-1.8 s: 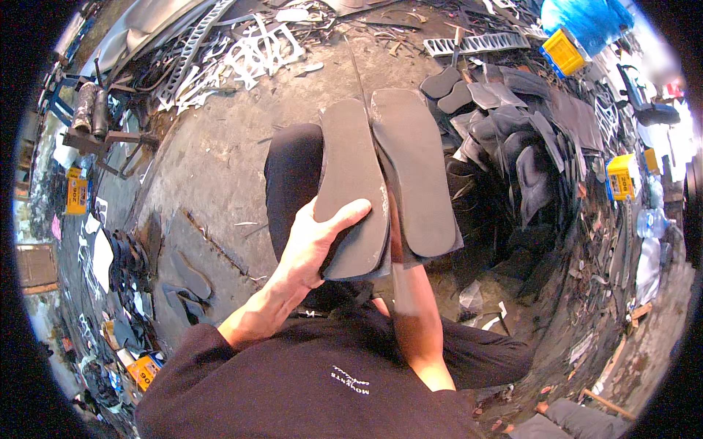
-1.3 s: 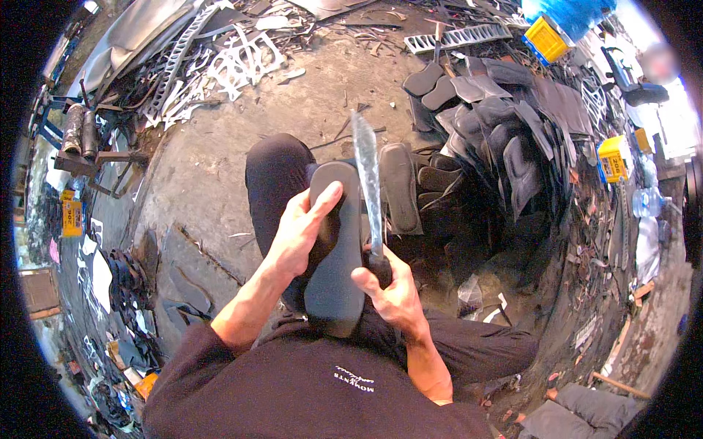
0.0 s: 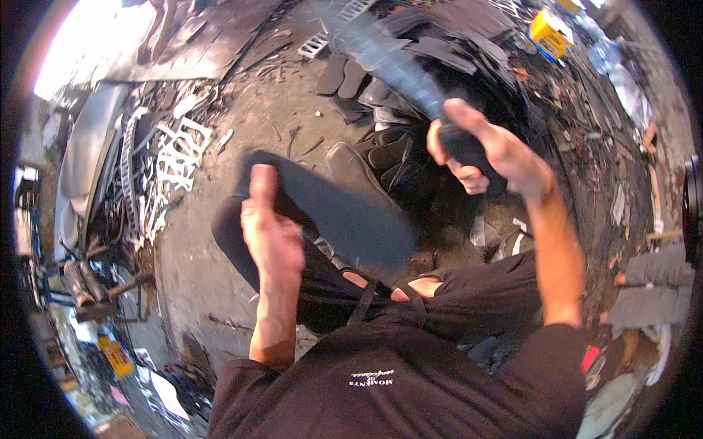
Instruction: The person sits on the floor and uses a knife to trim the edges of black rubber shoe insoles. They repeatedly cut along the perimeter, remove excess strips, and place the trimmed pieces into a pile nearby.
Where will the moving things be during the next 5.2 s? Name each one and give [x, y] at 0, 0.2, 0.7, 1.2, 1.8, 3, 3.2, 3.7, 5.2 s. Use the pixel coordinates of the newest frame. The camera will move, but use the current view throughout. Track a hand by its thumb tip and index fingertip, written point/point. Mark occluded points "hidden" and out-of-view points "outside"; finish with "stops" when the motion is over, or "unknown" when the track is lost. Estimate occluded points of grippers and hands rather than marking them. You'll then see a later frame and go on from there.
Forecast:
long knife with dark handle: [401, 79] [367, 147] [357, 226] [306, 186] [341, 196] [391, 219] [398, 222] [357, 214] [581, 259]
black rubber insole: [335, 214] [288, 176] [287, 199] [294, 214] [330, 259] [333, 279] [332, 280] [384, 321] [558, 228]
left hand: [276, 181]/[283, 183] [310, 193]/[310, 189] [310, 207]/[312, 204] [322, 238]/[309, 221] [291, 199]/[305, 203] [354, 251]/[351, 235] [353, 252]/[349, 233] [421, 291]/[417, 280] [376, 186]/[348, 201]
right hand: [449, 115]/[448, 171] [404, 190]/[398, 212] [389, 268]/[393, 270] [331, 211]/[337, 209] [356, 250]/[361, 248] [446, 242]/[456, 251] [455, 245]/[466, 253] [408, 219]/[418, 235] [562, 258]/[553, 261]

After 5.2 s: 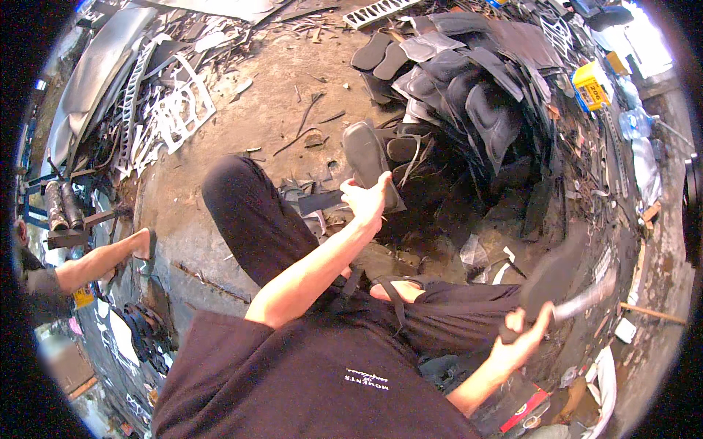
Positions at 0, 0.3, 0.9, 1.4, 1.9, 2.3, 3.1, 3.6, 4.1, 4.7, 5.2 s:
long knife with dark handle: [562, 312] [518, 375] [389, 220] [417, 169] [379, 172] [414, 144] [432, 174] [357, 200] [322, 169] [335, 99] [375, 200]
black rubber insole: [368, 159] [375, 158] [314, 180] [386, 244] [333, 255] [362, 318] [333, 221] [255, 181] [268, 196] [262, 235] [274, 268]
left hand: [391, 177]/[356, 182] [386, 176]/[351, 176] [327, 163]/[334, 170] [380, 217]/[378, 214] [337, 166]/[343, 173] [398, 230]/[388, 212] [299, 177]/[292, 167] [311, 174]/[309, 170] [311, 215]/[310, 206] [336, 254]/[337, 234] [316, 182]/[335, 192]
right hand: [547, 306]/[536, 304] [530, 358]/[523, 346] [412, 271]/[398, 262] [418, 187]/[412, 196] [384, 241]/[381, 235] [431, 203]/[415, 217] [452, 221]/[424, 245] [387, 254]/[387, 261] [351, 192]/[350, 207] [347, 128]/[343, 148] [380, 257]/[378, 249]

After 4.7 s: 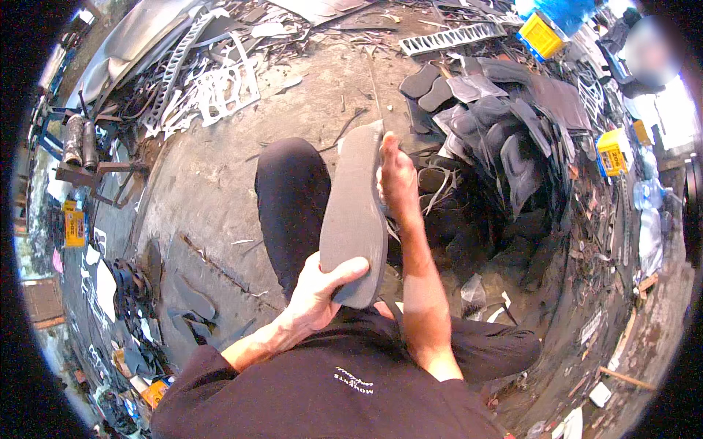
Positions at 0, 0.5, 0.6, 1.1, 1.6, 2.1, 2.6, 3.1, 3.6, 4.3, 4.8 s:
long knife with dark handle: [381, 119] [400, 219] [395, 236] [411, 212] [507, 159] [393, 238] [356, 188] [549, 354] [475, 421] [510, 281] [452, 192]
black rubber insole: [356, 214] [351, 257] [352, 263] [369, 286] [328, 111] [346, 170] [340, 196] [521, 285] hidden hidden hidden
black rubber insole: hidden hidden hidden hidden hidden hidden hidden hidden hidden [450, 188] [328, 207]
black rubber insole: hidden hidden hidden hidden hidden hidden hidden hidden hidden [492, 218] [382, 180]
left hand: [359, 261]/[360, 244] [353, 190]/[367, 204] [362, 193]/[376, 208] [405, 253]/[413, 247] [329, 154]/[329, 153] [369, 185]/[377, 188] [355, 237]/[361, 236] [456, 215]/[444, 205] [500, 155]/[493, 126] [429, 235]/[438, 214] [295, 174]/[286, 151]
right hand: [387, 148]/[377, 165] [396, 273]/[393, 266] [406, 278]/[408, 273] [467, 267]/[464, 272] [505, 212]/[471, 233] [402, 284]/[407, 277] [376, 237]/[375, 245] [530, 344]/[522, 337] [480, 405]/[475, 402] [494, 298]/[463, 285] [424, 219]/[417, 222]

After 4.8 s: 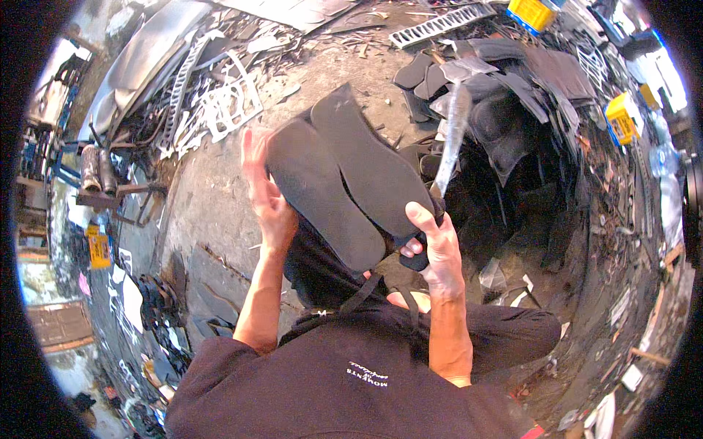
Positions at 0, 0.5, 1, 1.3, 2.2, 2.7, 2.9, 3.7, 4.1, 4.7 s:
long knife with dark handle: [445, 170] [401, 233] [392, 226] [369, 173] [374, 128] [387, 148] [409, 180] [457, 184] [386, 221] [345, 168]
black rubber insole: [324, 195] [332, 170] [337, 171] [338, 171] [347, 176] [336, 239] [342, 236] [282, 126] [328, 165] [326, 185]
black rubber insole: [371, 165] [386, 157] [396, 156] [401, 151] [417, 158] [413, 164] stops
left hand: [292, 168]/[284, 149] [332, 179]/[341, 183] [343, 184]/[350, 186] [346, 186]/[352, 185] [350, 191]/[361, 191] [344, 224]/[348, 215] [354, 214]/[357, 209] [309, 164]/[307, 156] [341, 176]/[346, 173] [336, 211]/[343, 209]
right hand: [418, 199]/[415, 204] [394, 255]/[405, 247] [395, 273]/[402, 270] [371, 228]/[374, 213] [385, 173]/[393, 165] [359, 205]/[361, 200] [424, 224]/[415, 239] [463, 219]/[439, 240] [400, 268]/[402, 272] [367, 197]/[374, 210]

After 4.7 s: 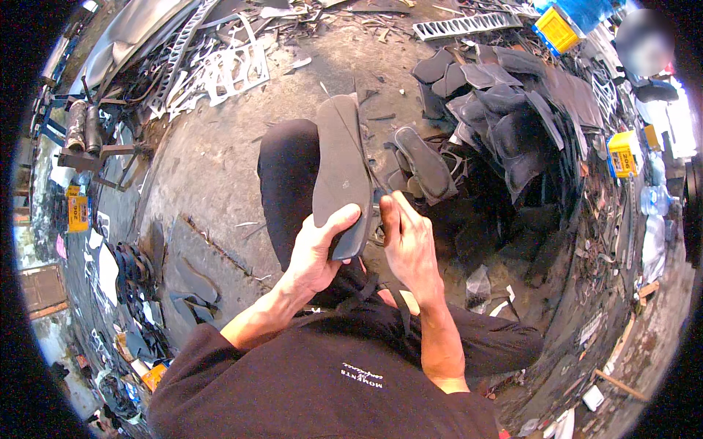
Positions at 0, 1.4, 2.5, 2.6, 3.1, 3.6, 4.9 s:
long knife with dark handle: [364, 159] [390, 210] [383, 214] [375, 216] [445, 144] [449, 160] [401, 238]
black rubber insole: [342, 176] [392, 300] [350, 173] [342, 179] [189, 163] hidden hidden
black rubber insole: [425, 164] [425, 164] [425, 164] [425, 164] [425, 164] [409, 152] [376, 269]
left hand: [351, 207]/[355, 203] [442, 290]/[438, 287] [369, 206]/[381, 203] [362, 215]/[374, 212] [226, 193]/[227, 182] [213, 222]/[191, 220] [398, 209]/[402, 214]
right hand: [387, 196]/[387, 209] [456, 254]/[447, 263] [408, 268]/[413, 260] [405, 269]/[408, 267] [420, 194]/[433, 192] [429, 183]/[425, 176] [393, 297]/[399, 273]

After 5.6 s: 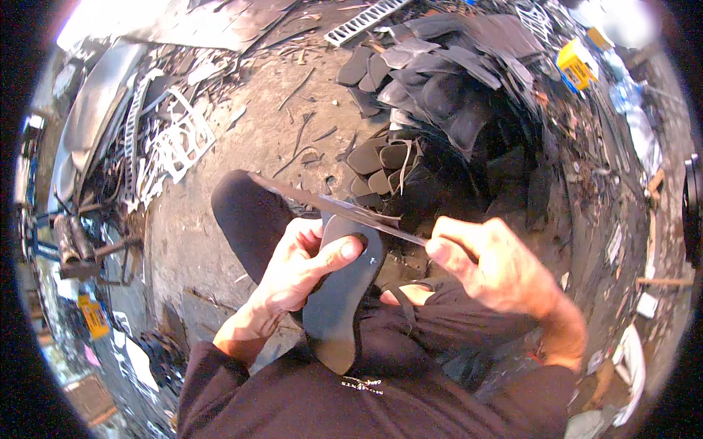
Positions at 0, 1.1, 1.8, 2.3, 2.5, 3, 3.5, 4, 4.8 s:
long knife with dark handle: [357, 215] [361, 231] [323, 153] [351, 193] [373, 224] [378, 222] [404, 184] [335, 215] [448, 94]
black rubber insole: [341, 294] [282, 165] [289, 203] [299, 241] [303, 240] [280, 278] [241, 179] [266, 201] hidden
left hand: [356, 246]/[368, 238] [310, 175]/[319, 179] [326, 232]/[336, 230] [302, 181]/[316, 186] [328, 179]/[339, 189] [361, 250]/[359, 234] [295, 187]/[289, 183] [307, 205]/[311, 209] [199, 327]/[209, 325]
right hand: [429, 251]/[444, 257] [384, 267]/[388, 266] [331, 168]/[337, 187] [362, 247]/[364, 246] [390, 263]/[388, 264] [412, 253]/[410, 274] [423, 228]/[403, 255] [374, 265]/[379, 272] [442, 142]/[470, 120]

